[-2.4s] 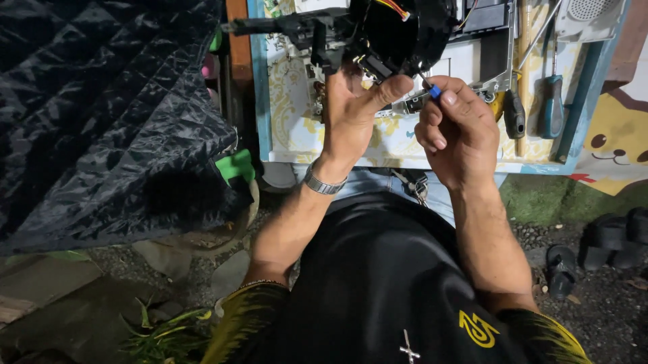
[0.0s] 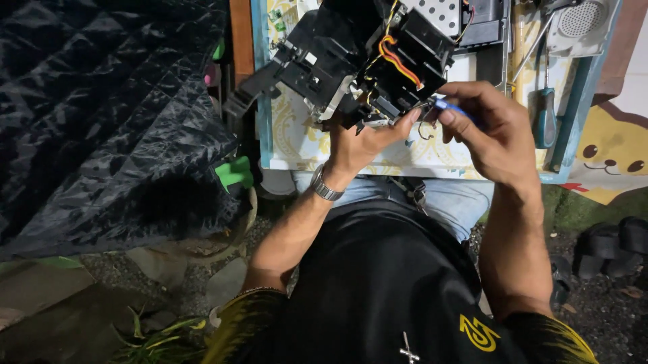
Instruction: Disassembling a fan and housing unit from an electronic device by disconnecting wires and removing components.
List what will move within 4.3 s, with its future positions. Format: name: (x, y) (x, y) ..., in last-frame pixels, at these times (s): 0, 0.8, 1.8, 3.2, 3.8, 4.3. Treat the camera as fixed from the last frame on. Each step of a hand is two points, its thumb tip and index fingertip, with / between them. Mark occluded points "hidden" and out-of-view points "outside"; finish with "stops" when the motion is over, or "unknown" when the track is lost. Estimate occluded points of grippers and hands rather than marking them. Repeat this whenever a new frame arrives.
black plastic fan housing: (329, 56) (338, 70) (346, 90) (353, 92) (353, 82) (357, 84)
small blue screwdriver: (449, 107) (502, 85) (498, 102) (491, 98) (488, 60) (483, 64)
black plastic duct cover: (423, 42) (422, 57) (406, 60) (413, 67) (412, 78) (416, 81)
left hand: (375, 108)/(415, 112) (373, 109)/(414, 120) (365, 115)/(393, 115) (357, 139)/(396, 137) (340, 133)/(382, 127) (364, 145)/(372, 137)
right hand: (444, 117)/(441, 93) (431, 97)/(484, 85) (419, 107)/(477, 99) (437, 118)/(481, 106) (440, 68)/(443, 53) (441, 73)/(439, 62)

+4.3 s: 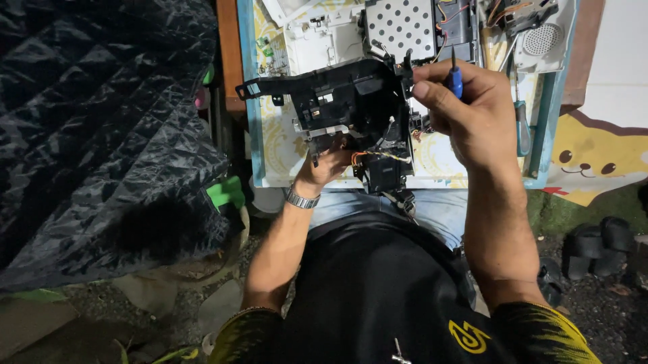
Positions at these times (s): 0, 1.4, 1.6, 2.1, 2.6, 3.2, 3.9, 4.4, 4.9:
black plastic fan housing: (342, 101) (347, 111) (347, 114) (350, 115) (353, 115) (359, 116) (360, 112) (358, 106) (324, 65)
small blue screwdriver: (455, 79) (447, 115) (441, 130) (444, 133) (449, 132) (452, 134) (453, 135) (444, 117) (435, 117)
black plastic duct cover: (397, 96) (400, 121) (401, 123) (404, 126) (407, 127) (413, 130) (415, 126) (413, 119) (379, 57)
dark tube with metal ring plate: (387, 174) (378, 185) (378, 190) (377, 192) (377, 193) (376, 195) (375, 193) (376, 186) (391, 110)
left hand: (352, 158)/(359, 150) (310, 152)/(330, 152) (334, 170)/(338, 160) (331, 160)/(337, 146) (335, 161)/(344, 143) (335, 158)/(328, 171) (340, 168)/(340, 160) (344, 159)/(343, 154) (351, 123)/(355, 116)
right hand: (418, 88)/(416, 78) (439, 120)/(421, 114) (420, 132)/(413, 135) (413, 138)/(415, 142) (416, 145)/(423, 140) (425, 149)/(432, 152) (421, 132)/(428, 136) (420, 124)/(430, 122) (372, 137)/(428, 112)

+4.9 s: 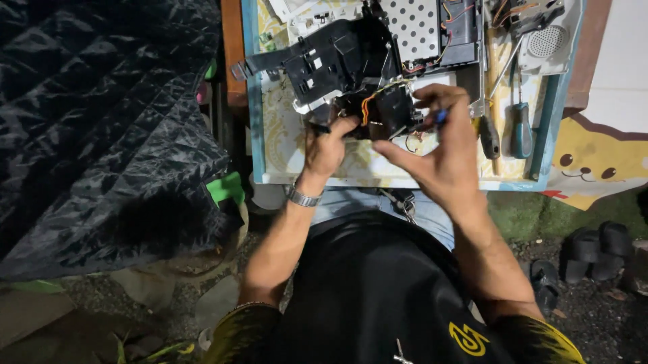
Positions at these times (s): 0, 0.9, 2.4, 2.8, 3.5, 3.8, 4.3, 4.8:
black plastic fan housing: (329, 63) (332, 64) (341, 70) (347, 70) (333, 74) (320, 69) (312, 76) (326, 80)
small blue screwdriver: (441, 117) (455, 103) (451, 110) (443, 122) (494, 117) (521, 89) (472, 80) (433, 120)
black plastic duct cover: (385, 56) (389, 51) (394, 60) (391, 53) (447, 45) (485, 24) (451, 38) (442, 39)
black blower fan with colored wires: (362, 111) (372, 106) (380, 112) (382, 117) (371, 106) (359, 106) (352, 116) (356, 126)
dark tube with metal ring plate: (395, 109) (412, 95) (413, 106) (408, 103) (400, 98) (395, 97) (389, 106) (392, 118)
left hand: (355, 122)/(359, 114) (360, 119)/(356, 107) (369, 114)/(352, 95) (363, 114)/(356, 100) (357, 118)/(343, 85) (345, 117)/(345, 104) (345, 129)/(348, 117) (345, 132)/(352, 125)
right hand: (377, 136)/(434, 112) (399, 112)/(452, 106) (401, 113)/(440, 111) (399, 110)/(429, 122) (455, 98)/(482, 106) (485, 70)/(510, 75) (439, 75)/(464, 83) (380, 159)/(422, 118)

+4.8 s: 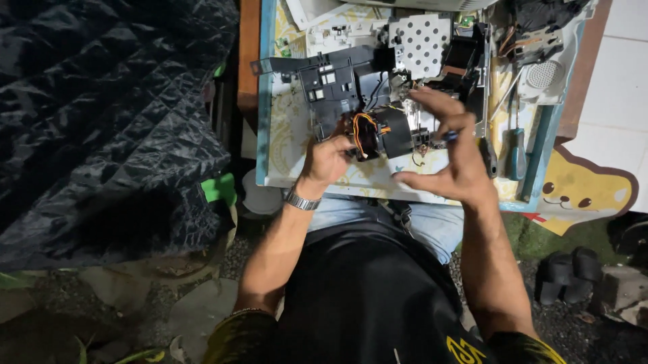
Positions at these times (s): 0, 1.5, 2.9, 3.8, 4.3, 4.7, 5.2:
black plastic fan housing: (339, 89) (340, 66) (265, 71) (356, 64) (356, 62) stops
small blue screwdriver: (452, 135) (445, 110) (444, 70) (502, 124) stops
black blower fan with colored wires: (364, 136) (376, 101) (300, 105) (388, 105) stops
dark tube with metal ring plate: (396, 132) (415, 118) (416, 113) (416, 113) (416, 113) hidden hidden
left hand: (353, 141)/(361, 135) (358, 121)/(366, 113) (292, 116)/(288, 92) (373, 113)/(364, 107) (370, 110)/(367, 113) (373, 107)/(365, 106) (372, 105)/(353, 75)
right hand: (394, 169)/(438, 133) (407, 137)/(435, 109) (435, 70)/(447, 62) (389, 132)/(404, 86) (395, 123)/(399, 86) (410, 98)/(415, 93) (411, 83)/(414, 89)

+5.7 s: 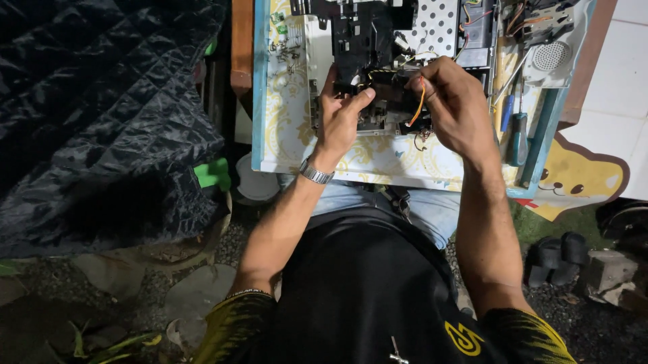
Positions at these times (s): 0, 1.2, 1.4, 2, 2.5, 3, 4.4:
black plastic fan housing: (361, 40) (354, 39) (356, 38) (353, 38) (353, 40) (343, 38) (343, 52)
black blower fan with colored wires: (388, 89) (384, 81) (386, 80) (386, 84) (389, 83) (421, 83) (439, 104)
left hand: (373, 89)/(355, 58) (369, 90)/(369, 84) (371, 90)/(368, 83) (369, 92)/(373, 85) (368, 91)/(370, 79) (355, 85)/(365, 78) (354, 97)/(326, 84)
right hand: (421, 81)/(419, 89) (409, 93)/(418, 75) (407, 86)/(417, 71) (409, 76)/(415, 74) (409, 77)/(416, 74) (442, 74)/(441, 72) (474, 91)/(470, 85)

